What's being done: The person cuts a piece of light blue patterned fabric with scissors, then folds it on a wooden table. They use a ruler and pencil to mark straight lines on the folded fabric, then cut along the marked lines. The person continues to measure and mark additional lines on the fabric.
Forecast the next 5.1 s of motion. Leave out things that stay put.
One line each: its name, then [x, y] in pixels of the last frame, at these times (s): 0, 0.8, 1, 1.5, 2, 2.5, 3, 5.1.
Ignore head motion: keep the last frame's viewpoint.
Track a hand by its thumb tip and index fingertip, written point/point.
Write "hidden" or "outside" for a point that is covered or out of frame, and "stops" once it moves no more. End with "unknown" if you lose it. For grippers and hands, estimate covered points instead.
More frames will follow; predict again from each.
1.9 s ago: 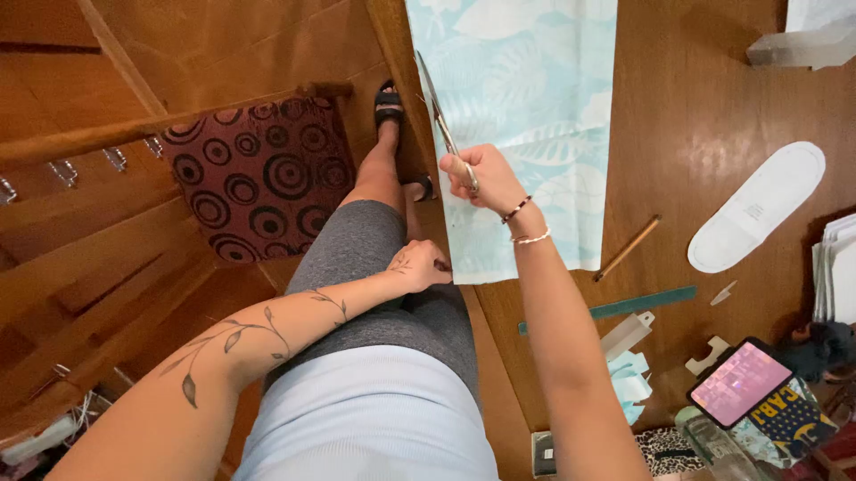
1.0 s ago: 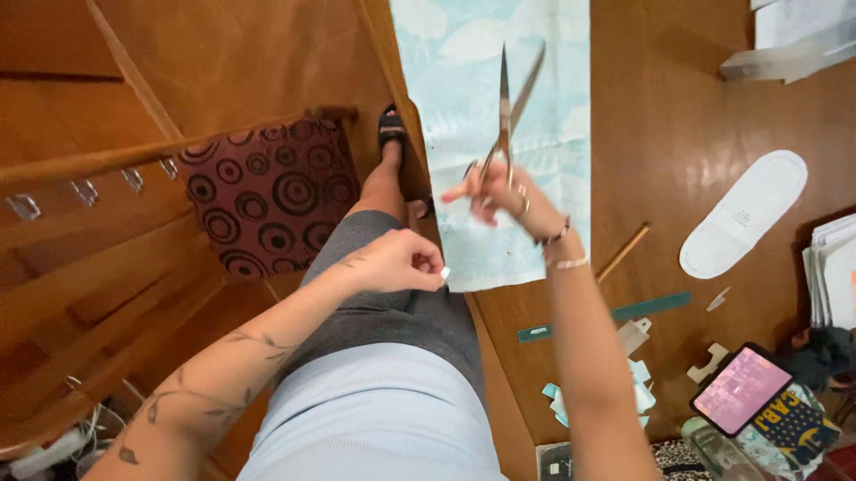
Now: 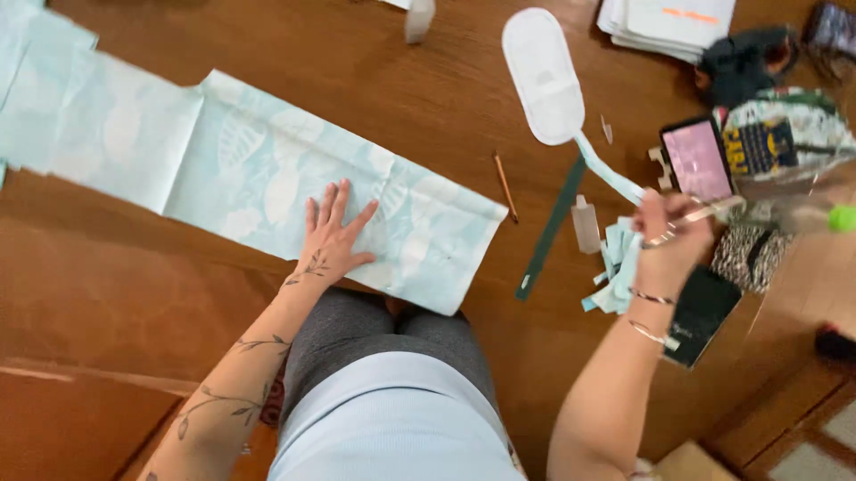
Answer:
metal scissors: [695, 216] [572, 254] [564, 257] [551, 268] [546, 265] [521, 290] stops
long light blue patterned fabric: [288, 180] [288, 180] [288, 180] [288, 180] [288, 180] [322, 171] [335, 183] [548, 294]
thin light blue fabric strip: [609, 174] [612, 276] stops
left hand: [373, 258]/[375, 202] [362, 208]/[373, 192] [331, 219]/[341, 207] [372, 284]/[371, 269] [372, 277]/[377, 265] [366, 237]/[389, 209] [388, 261]/[395, 216] [465, 140]/[492, 142]
right hand: [647, 193]/[660, 210] [549, 265]/[562, 279] [552, 277]/[565, 276] [549, 291]/[559, 289] [539, 288]/[549, 282] [475, 266]/[486, 269] [504, 268]/[508, 268] [416, 420]/[419, 425]

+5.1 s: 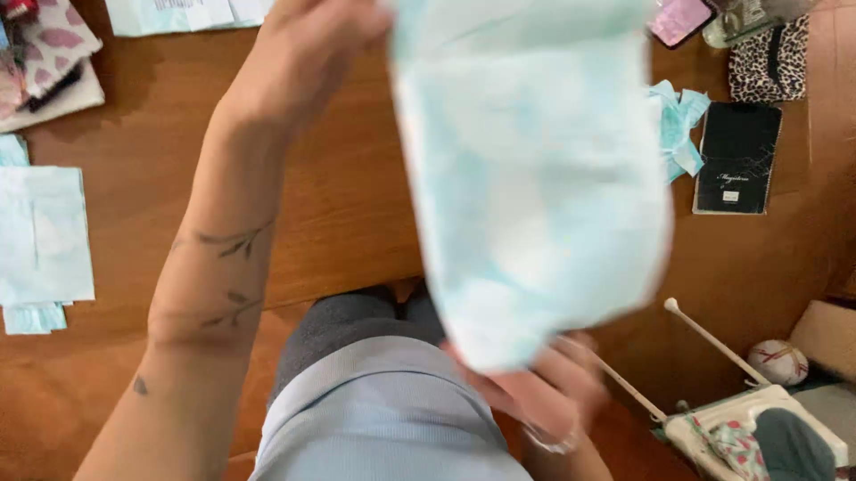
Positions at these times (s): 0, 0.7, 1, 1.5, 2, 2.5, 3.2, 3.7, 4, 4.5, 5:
long light blue patterned fabric: [532, 160] [430, 168] [424, 167] [425, 168] [421, 170] stops
left hand: [367, 45]/[398, 37] [301, 167]/[298, 140] [303, 158]/[293, 132] [318, 140]/[306, 142] [317, 182]/[305, 139] [337, 252]/[308, 178] [329, 268]/[312, 197] [330, 269]/[311, 194] [331, 270]/[311, 193] [325, 281]/[307, 187] [314, 250]/[271, 149]
right hand: [467, 346]/[472, 350] [390, 192]/[416, 172] [371, 181]/[379, 186] [361, 194]/[367, 192] [355, 197]/[387, 197] [361, 200]/[380, 202] [359, 197]/[381, 202] [376, 212]/[386, 183] [349, 253]/[319, 195] [348, 255]/[291, 168] [348, 256]/[293, 165]

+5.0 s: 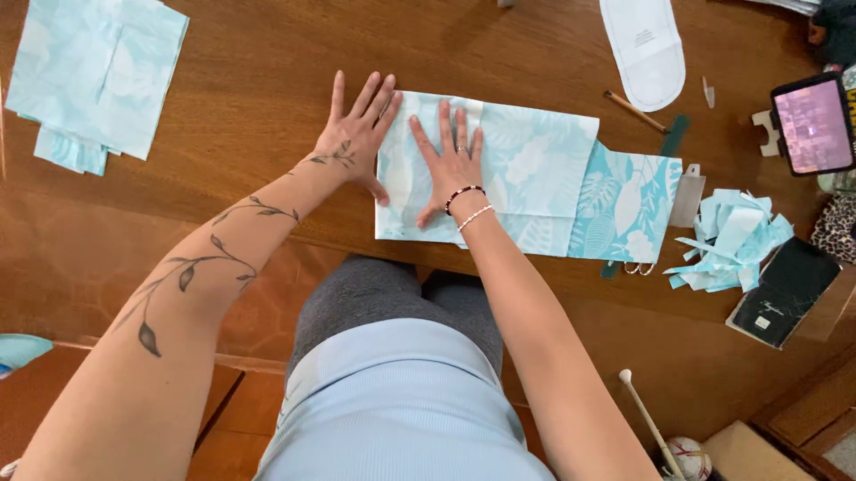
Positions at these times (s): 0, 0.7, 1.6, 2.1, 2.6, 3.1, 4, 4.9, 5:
long light blue patterned fabric: [522, 176] [521, 182] [519, 194] stops
left hand: [385, 206]/[401, 93] [393, 224]/[425, 118] [463, 154]/[471, 107] [469, 158]/[475, 106] [471, 172]/[476, 110] [468, 202]/[471, 111] [433, 250]/[464, 169] [392, 242]/[423, 172] [392, 243]/[423, 172]
right hand: [419, 229]/[414, 119] [447, 241]/[434, 138] [461, 171]/[480, 173] [452, 232]/[476, 245] [451, 234]/[471, 238] [455, 224]/[474, 117] [457, 231]/[473, 118] [446, 228]/[471, 118] [446, 228]/[472, 118]

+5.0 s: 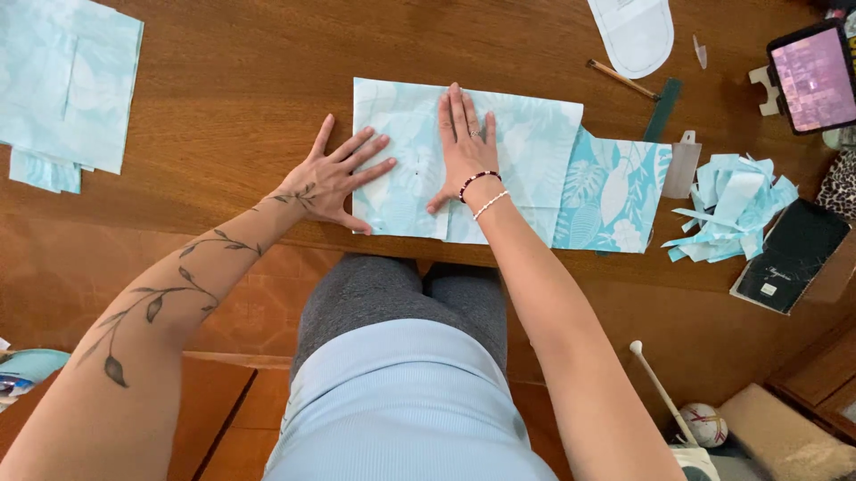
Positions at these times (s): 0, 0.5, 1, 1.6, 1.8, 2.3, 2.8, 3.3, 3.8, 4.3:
long light blue patterned fabric: [506, 167] [505, 171] [489, 179] stops
translucent teal ruler: [663, 110] [663, 110] [663, 110] [655, 113] [671, 121] [492, 95] [450, 94] [443, 94] [444, 92] [446, 87]
left hand: [371, 237]/[396, 160] [427, 146]/[411, 104] [454, 155]/[424, 97] [455, 155]/[428, 95] [455, 154]/[429, 91] [450, 135]/[403, 104] [442, 129]/[393, 86] stops
right hand: [429, 215]/[444, 98] [437, 211]/[446, 101] [512, 159]/[529, 129] [640, 127]/[663, 121] [668, 104]/[683, 104] [453, 99]/[448, 80] [403, 90]/[399, 77] [418, 99]/[416, 74] [490, 103]/[487, 85] [489, 99]/[489, 79]

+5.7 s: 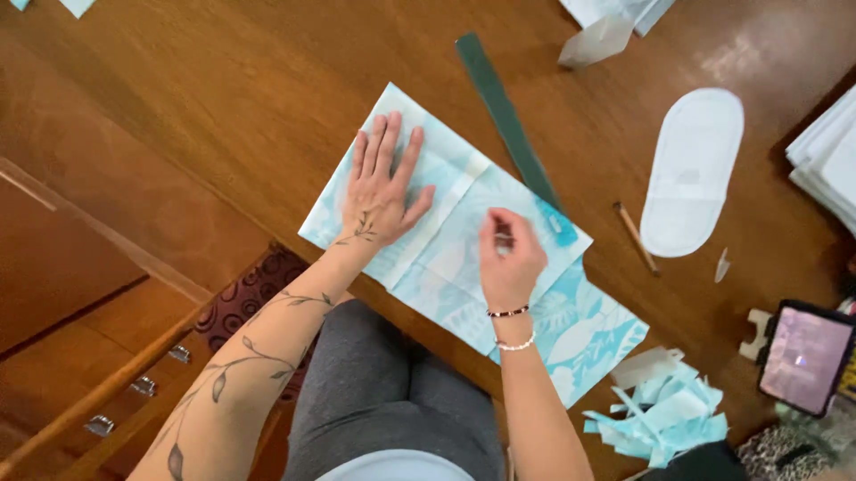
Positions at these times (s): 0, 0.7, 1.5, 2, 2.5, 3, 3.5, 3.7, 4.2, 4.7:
long light blue patterned fabric: [461, 243] [475, 239] [471, 244] [468, 242] [476, 243] [488, 233] [477, 232] stops
left hand: [432, 182]/[421, 128] [420, 185]/[414, 137] [440, 211]/[437, 157] [444, 242]/[447, 173] [399, 249]/[414, 215] [378, 259]/[404, 222] [379, 279]/[410, 239] [378, 283]/[412, 248] [381, 282]/[394, 261] [363, 271]/[360, 263]
right hand: [487, 218]/[492, 209] [430, 242]/[450, 258] [453, 225]/[466, 237] [501, 177]/[510, 172] [506, 177]/[511, 172] [513, 174]/[518, 172] [512, 177]/[517, 172] stops

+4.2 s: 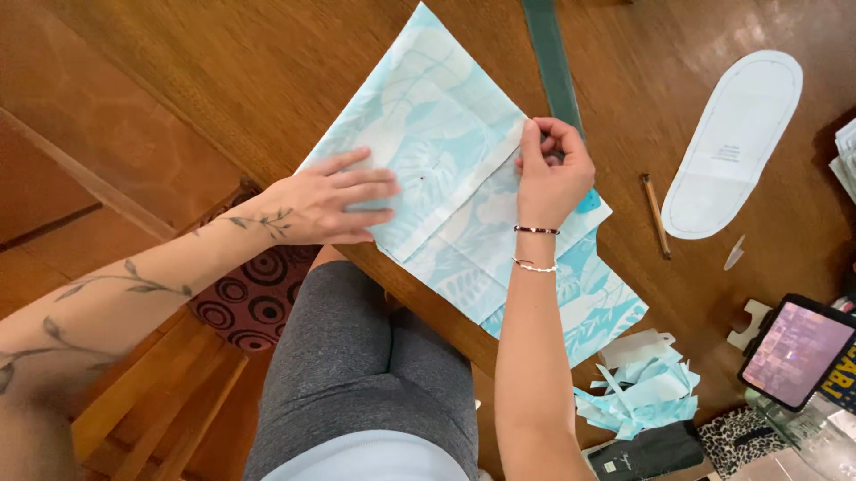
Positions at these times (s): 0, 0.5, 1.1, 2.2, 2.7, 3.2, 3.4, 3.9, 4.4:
translucent teal ruler: [556, 77] [556, 77] [556, 77] [556, 77] [556, 77] [556, 77] [556, 77] [556, 77] [520, 72]
left hand: [376, 241]/[393, 218] [356, 226]/[352, 217] [386, 223]/[360, 215] [422, 163]/[418, 65] [410, 157]/[400, 69] [476, 107]/[451, 24] [466, 112]/[447, 42] [476, 143]/[438, 70] [475, 140]/[434, 67]
right hand: [529, 128]/[534, 125] [533, 127]/[537, 126] [435, 178]/[506, 121] [399, 228]/[496, 120] [400, 231]/[496, 121] [396, 228]/[495, 120] [396, 227]/[495, 119] [516, 134]/[549, 108] [569, 132]/[565, 102]

